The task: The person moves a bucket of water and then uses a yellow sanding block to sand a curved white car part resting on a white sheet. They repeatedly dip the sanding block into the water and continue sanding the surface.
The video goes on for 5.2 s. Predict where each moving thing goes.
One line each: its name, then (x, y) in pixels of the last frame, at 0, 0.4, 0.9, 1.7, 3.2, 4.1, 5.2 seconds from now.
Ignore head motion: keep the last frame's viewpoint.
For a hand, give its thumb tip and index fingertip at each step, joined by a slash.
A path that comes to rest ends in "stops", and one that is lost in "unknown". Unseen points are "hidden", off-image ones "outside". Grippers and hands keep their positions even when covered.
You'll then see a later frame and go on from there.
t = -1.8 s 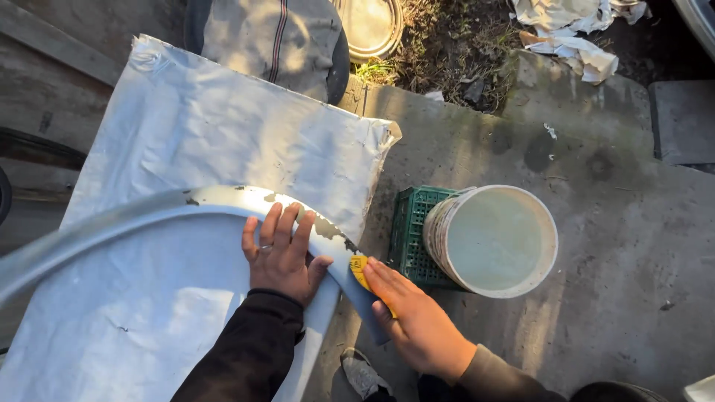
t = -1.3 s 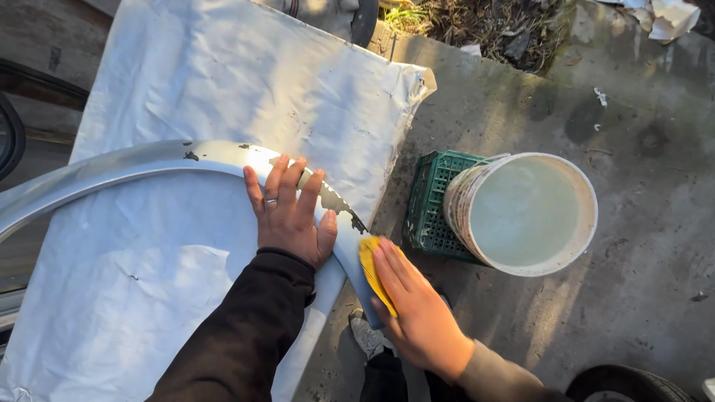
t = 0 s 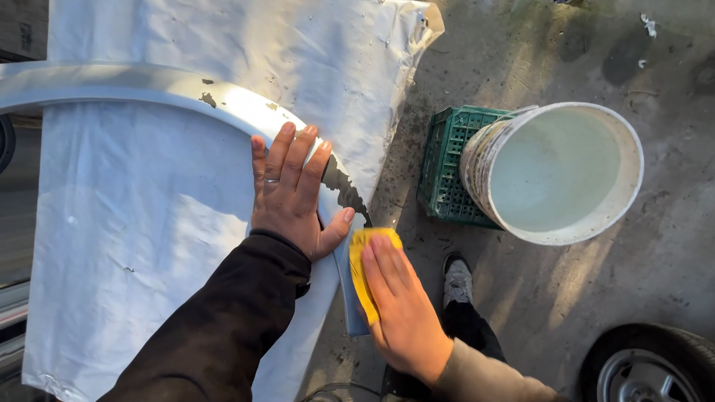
yellow and black sandpaper: (370, 270) (374, 286) (371, 267) (370, 235) (365, 248) (371, 250) (375, 268)
curved white car fender trim: (225, 102) (227, 105) (232, 104) (230, 97) (235, 103) (240, 99) (246, 93)
left hand: (350, 214)/(326, 149) (341, 197)/(329, 148) (341, 198)/(330, 149) (350, 195)/(333, 147) (358, 201)/(333, 144) (358, 197)/(336, 144) (354, 185)/(339, 141)
right hand: (365, 305)/(369, 248) (362, 330)/(374, 268) (360, 311)/(371, 248) (349, 274)/(356, 211) (349, 290)/(363, 226) (357, 292)/(370, 231) (372, 305)/(385, 251)

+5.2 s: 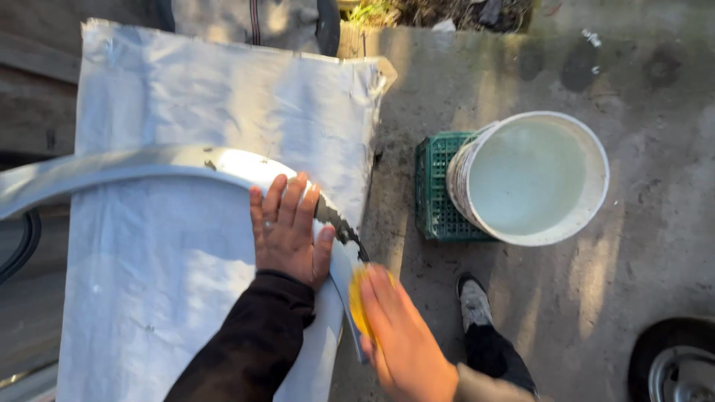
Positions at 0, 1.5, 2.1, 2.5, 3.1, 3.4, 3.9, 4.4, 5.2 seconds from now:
yellow and black sandpaper: (361, 299) (417, 276) (408, 276) (519, 200) (511, 165) (518, 160) (359, 252) (356, 254) (356, 225)
curved white car fender trim: (228, 165) (233, 164) (229, 162) (230, 160) (238, 153) (235, 158) (234, 160) stops
left hand: (330, 226)/(313, 191) (332, 227)/(312, 191) (332, 225)/(312, 190) (326, 222)/(293, 180) (337, 233)/(296, 178) (350, 243)/(304, 179) (350, 243)/(309, 180) (340, 240)/(307, 180) (339, 238)/(307, 182)
right hand: (364, 336)/(368, 281) (414, 289)/(372, 266) (411, 292)/(367, 253) (517, 197)/(518, 185) (524, 173)/(521, 166) (536, 161)/(541, 138) (345, 279)/(369, 230) (341, 285)/(364, 234) (346, 235)/(357, 210)

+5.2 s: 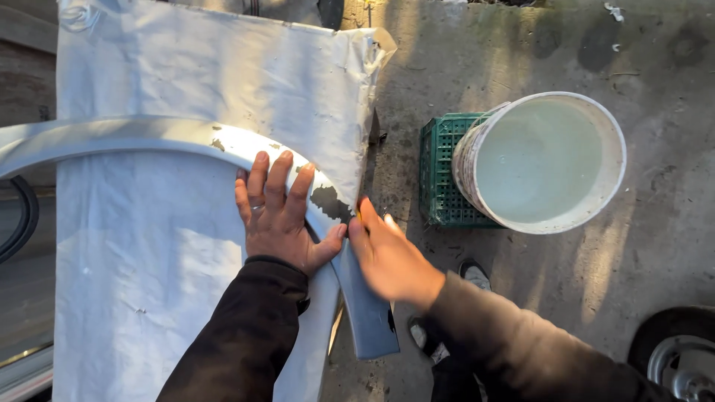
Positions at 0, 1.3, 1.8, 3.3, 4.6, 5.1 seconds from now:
yellow and black sandpaper: (362, 214) (350, 248) (358, 270) (362, 273) (591, 139) (555, 155)
curved white car fender trim: (234, 144) (236, 134) (229, 136) (232, 137) (250, 147) (251, 150)
left hand: (345, 227)/(313, 169) (333, 216)/(307, 169) (329, 211)/(302, 168) (326, 210)/(301, 165) (343, 219)/(306, 164) (345, 219)/(307, 166)
right hand: (352, 224)/(363, 199) (332, 337)/(362, 238) (338, 364)/(363, 260) (343, 332)/(355, 268) (601, 147)/(607, 136) (568, 165)/(557, 157)

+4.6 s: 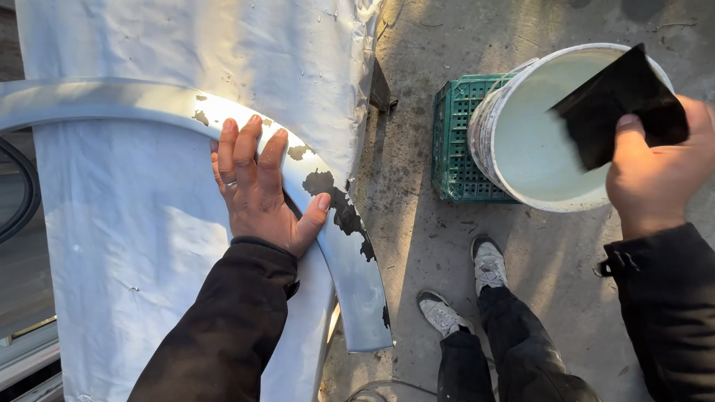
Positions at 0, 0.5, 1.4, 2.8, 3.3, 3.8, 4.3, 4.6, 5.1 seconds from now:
yellow and black sandpaper: (618, 108) (574, 127) (393, 218) (438, 276) (438, 279) (435, 281) (426, 266) (429, 299) (411, 249)
curved white car fender trim: (218, 115) (219, 119) (226, 122) (238, 116) (237, 116) (234, 115) (230, 113) (226, 112) (221, 111)
left hand: (327, 197)/(285, 136) (330, 198)/(286, 137) (332, 198)/(290, 139) (338, 193)/(297, 133) (338, 192)/(297, 133) (336, 193)/(295, 133) (334, 189)/(290, 128) (332, 190)/(290, 130) (304, 173)/(285, 129)
right hand: (629, 119)/(638, 106) (587, 139)/(575, 129) (395, 238)/(367, 229) (427, 298)/(381, 258) (427, 298)/(382, 258) (424, 303)/(382, 263) (418, 276)/(365, 230) (431, 312)/(378, 269) (404, 258)/(345, 216)

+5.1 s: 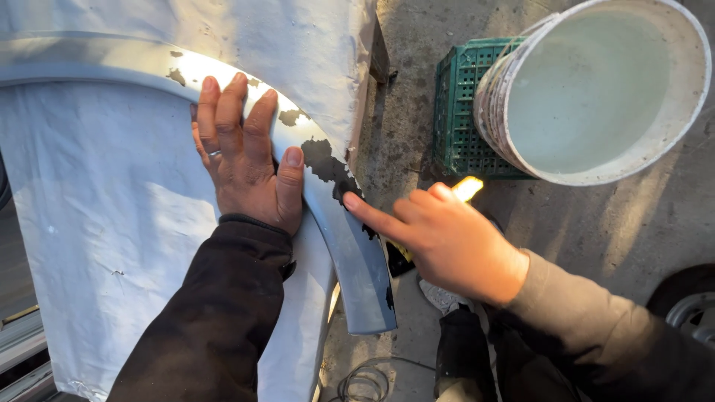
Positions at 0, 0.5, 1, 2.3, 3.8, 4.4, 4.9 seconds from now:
yellow and black sandpaper: (422, 230) (420, 251) (410, 260) (567, 120) (551, 121) stops
curved white car fender trim: (197, 75) (192, 72) (188, 72) (183, 79) (182, 70) stops
left hand: (300, 148)/(275, 98) (303, 162)/(270, 97) (309, 160)/(269, 95) (282, 157)/(262, 98) (291, 158)/(259, 95) stops
right hand: (414, 239)/(349, 196) (420, 265)/(355, 224) (420, 263)/(358, 210) (573, 134)/(572, 126) (552, 127)/(555, 123) stops

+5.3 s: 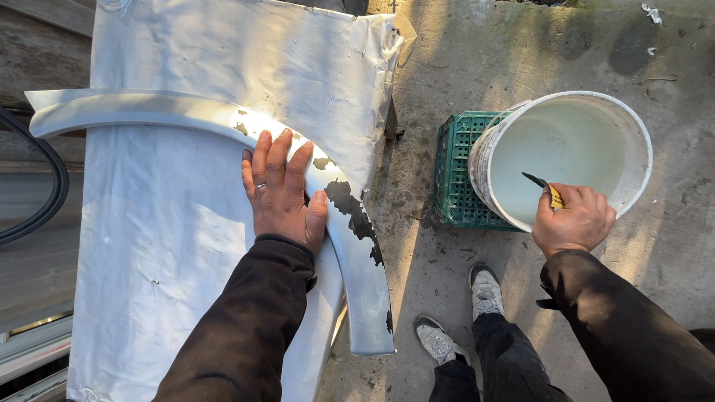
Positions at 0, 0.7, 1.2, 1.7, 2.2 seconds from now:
yellow and black sandpaper: (546, 190) (548, 190) (549, 183) (579, 174) (499, 34)
curved white car fender trim: (256, 127) (256, 126) (250, 113) (221, 84) (165, 93)
left hand: (321, 193)/(310, 150) (321, 194)/(310, 146) (319, 184)/(306, 135) (314, 176)/(299, 121) (281, 340)/(243, 303)
right hand: (548, 195)/(549, 193) (550, 195)/(550, 192) (553, 191)/(558, 186) (592, 184)/(605, 183) (519, 12)/outside

